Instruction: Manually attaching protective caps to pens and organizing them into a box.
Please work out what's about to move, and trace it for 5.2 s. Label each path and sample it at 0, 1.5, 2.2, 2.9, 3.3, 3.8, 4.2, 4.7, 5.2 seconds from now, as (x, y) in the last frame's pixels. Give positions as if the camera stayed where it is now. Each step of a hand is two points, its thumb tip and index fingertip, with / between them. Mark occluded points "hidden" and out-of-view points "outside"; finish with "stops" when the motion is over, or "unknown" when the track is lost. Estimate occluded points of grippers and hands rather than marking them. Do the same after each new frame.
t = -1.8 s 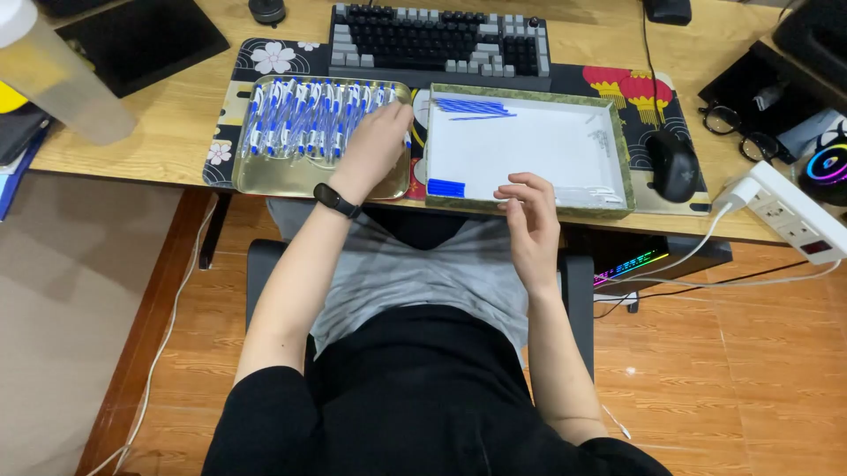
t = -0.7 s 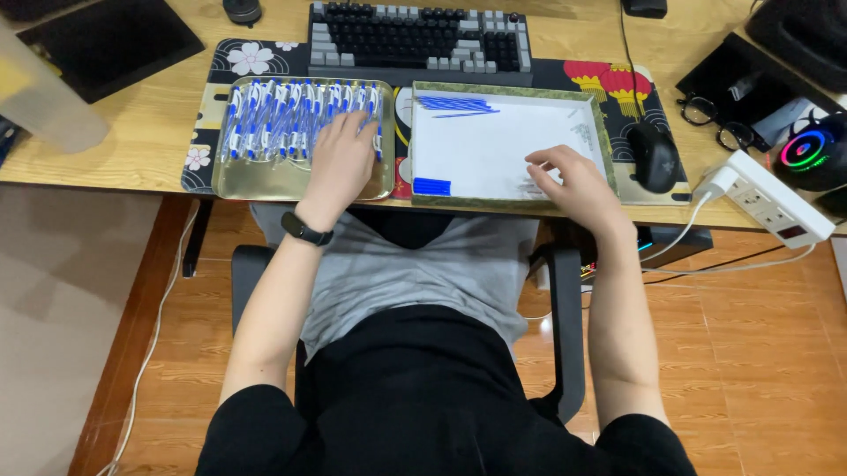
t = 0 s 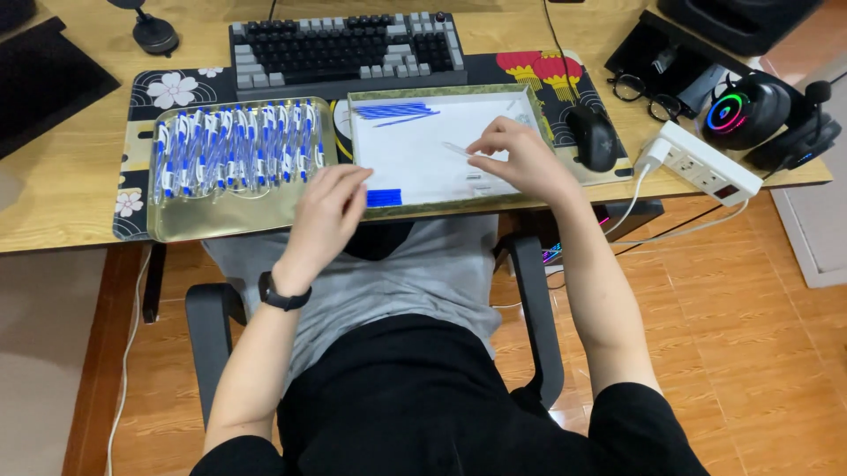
clear pen barrel with white clip: (478, 156) (375, 249) (380, 242) (393, 251) (386, 247) (387, 249) (384, 247) (384, 247) (374, 241)
left hand: (362, 190)/(373, 176) (368, 239)/(372, 238) (391, 246)/(388, 245) (406, 260)/(405, 252) (396, 251)/(404, 230) (399, 250)/(411, 229) (396, 250)/(405, 231) (392, 250)/(401, 232) (387, 245)/(391, 225)
right hand: (471, 161)/(470, 152) (515, 116)/(514, 120) (511, 108)/(502, 107) (519, 85)/(517, 84) (478, 140)/(476, 130) (418, 232)/(411, 225) (416, 229)/(411, 222) (409, 232)/(405, 224) (405, 222)/(403, 198)

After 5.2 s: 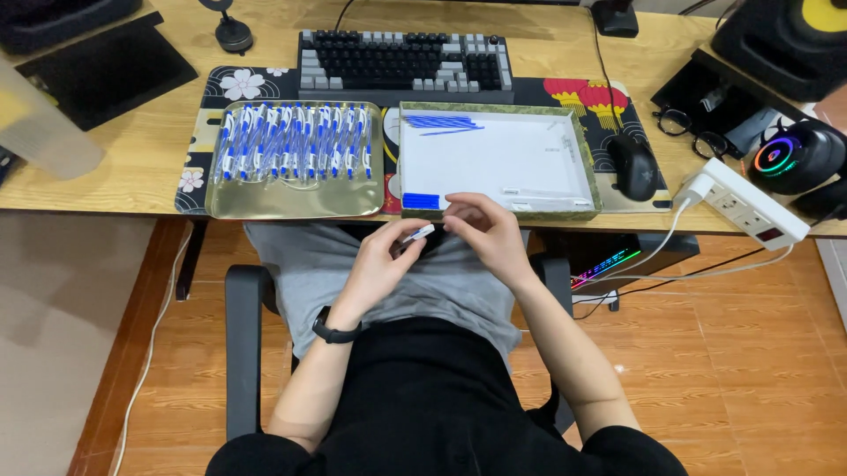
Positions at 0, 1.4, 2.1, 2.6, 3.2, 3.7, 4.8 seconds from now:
clear pen barrel with white clip: (412, 237) (413, 240) (416, 243) (417, 246) (389, 276) (381, 279) (357, 267)
left hand: (423, 241)/(430, 223) (424, 245)/(433, 228) (424, 249)/(432, 233) (425, 253)/(434, 237) (392, 278)/(397, 273) (386, 286)/(390, 280) (361, 275)/(364, 268)
right hand: (444, 221)/(445, 198) (428, 292)/(422, 290) (458, 316)/(464, 313) (423, 295)/(420, 292) (407, 299)/(395, 298) (416, 301)/(404, 298) (463, 323)/(459, 317)

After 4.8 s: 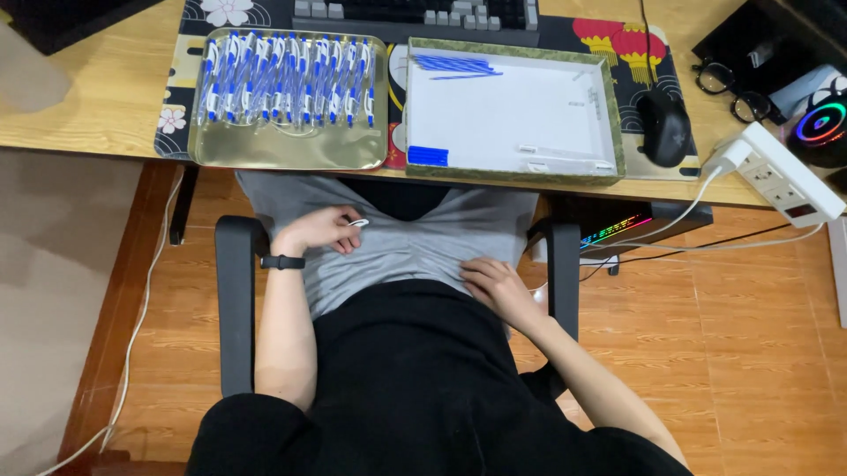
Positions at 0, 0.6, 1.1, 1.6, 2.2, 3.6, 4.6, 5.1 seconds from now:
clear pen barrel with white clip: (355, 223) (404, 238) (411, 190) (422, 203) (433, 228) (440, 233) (406, 201) (406, 208)
left hand: (359, 232)/(363, 224) (415, 247)/(408, 245) (426, 191)/(409, 185) (431, 205)/(436, 198) (444, 232)/(451, 224) (455, 234)/(463, 225) (420, 202)/(428, 188) (423, 207)/(432, 194)
right hand: (464, 286)/(461, 280) (491, 244)/(493, 242) (470, 264)/(468, 257) (456, 245)/(453, 237) (449, 228)/(447, 221) (463, 230)/(460, 229) (487, 104)/(491, 102) (472, 90)/(474, 86)

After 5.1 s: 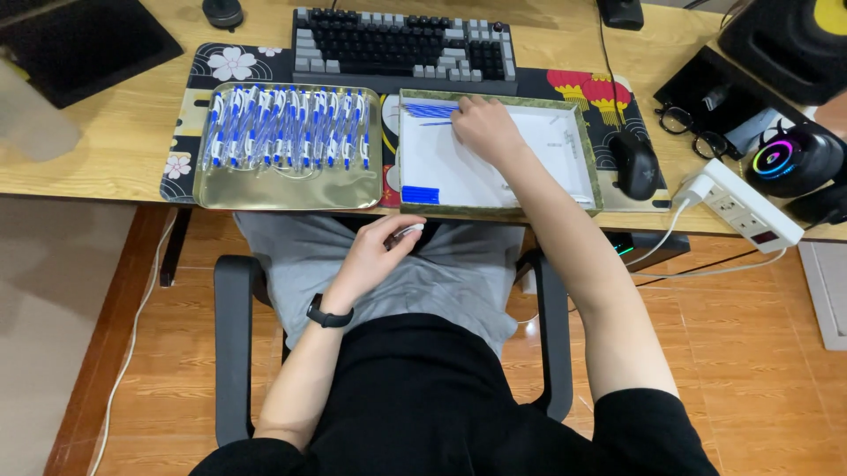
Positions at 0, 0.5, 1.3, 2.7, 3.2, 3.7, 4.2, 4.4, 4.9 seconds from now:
thin blue ink refill: (447, 123) (458, 107) (503, 207) (474, 216) hidden hidden hidden hidden hidden
short blue pen cap: hidden hidden hidden hidden hidden (429, 190) (430, 178) (442, 176) (453, 228)
left hand: (418, 232)/(426, 220) (416, 230)/(423, 215) (425, 237)/(429, 224) (429, 238)/(435, 226) (423, 235)/(426, 220) (428, 239)/(434, 227) (429, 239)/(434, 224) (424, 236)/(429, 224) (433, 248)/(437, 236)
right hand: (459, 126)/(461, 122) (461, 130)/(462, 114) (493, 205)/(487, 195) (467, 211)/(472, 200) (508, 154)/(505, 141) (429, 192)/(430, 188) (440, 181)/(440, 177) (454, 184)/(449, 174) (453, 230)/(450, 222)

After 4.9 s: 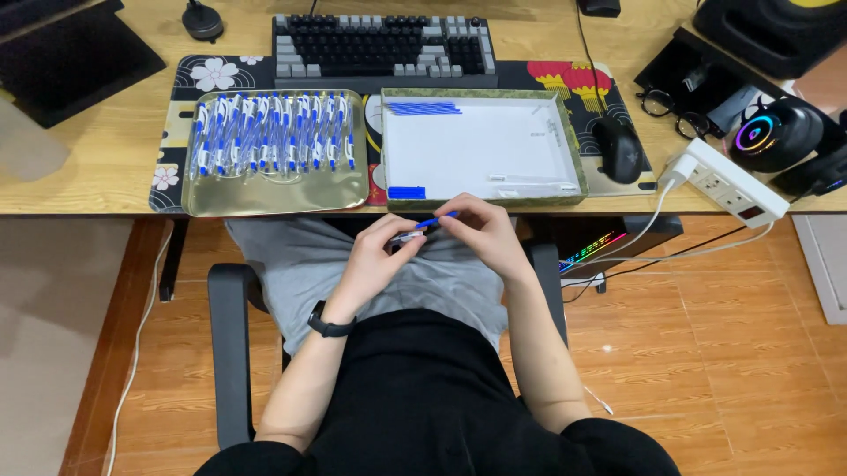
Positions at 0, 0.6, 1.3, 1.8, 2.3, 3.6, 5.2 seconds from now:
short blue pen cap: (438, 219) (435, 217) (440, 226) (422, 223) (420, 226) (422, 233) (434, 224)
right hand: (438, 221)/(435, 214) (433, 216)/(419, 205) (425, 233)/(424, 226) (434, 220)/(431, 212) (432, 222)/(431, 219) (418, 232)/(417, 226) (443, 212)/(418, 213)

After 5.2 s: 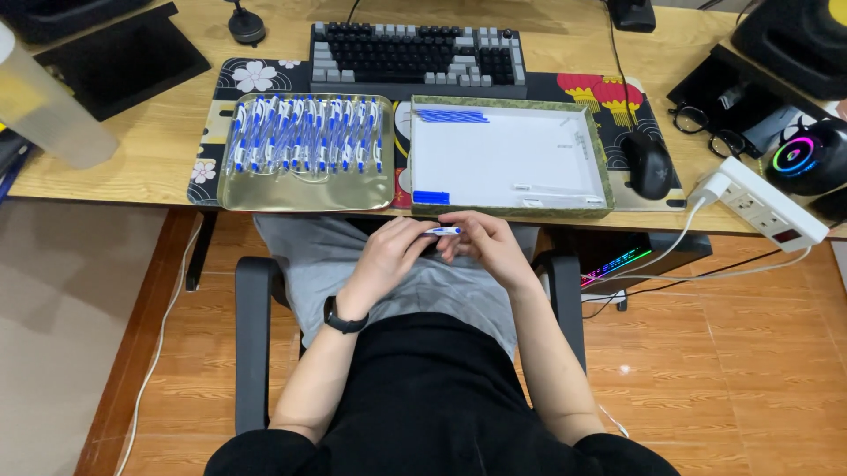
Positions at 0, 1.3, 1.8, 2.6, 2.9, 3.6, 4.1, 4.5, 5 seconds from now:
clear pen barrel with white clip: (435, 231) (427, 221) (358, 136) hidden hidden hidden hidden hidden hidden
clear pen barrel with white clip: (551, 190) (551, 190) (551, 190) (551, 190) (551, 189) (535, 185) (463, 241) (452, 245) (437, 249)
left hand: (432, 235)/(438, 227) (424, 229)/(432, 191) (368, 147)/(360, 133) (354, 161)/(360, 152) (391, 210)/(402, 201) (422, 228)/(433, 220) (448, 245)/(453, 230) (432, 231)/(435, 227) (446, 239)/(447, 234)
right hand: (467, 219)/(442, 219) (640, 436)/(632, 439) unknown

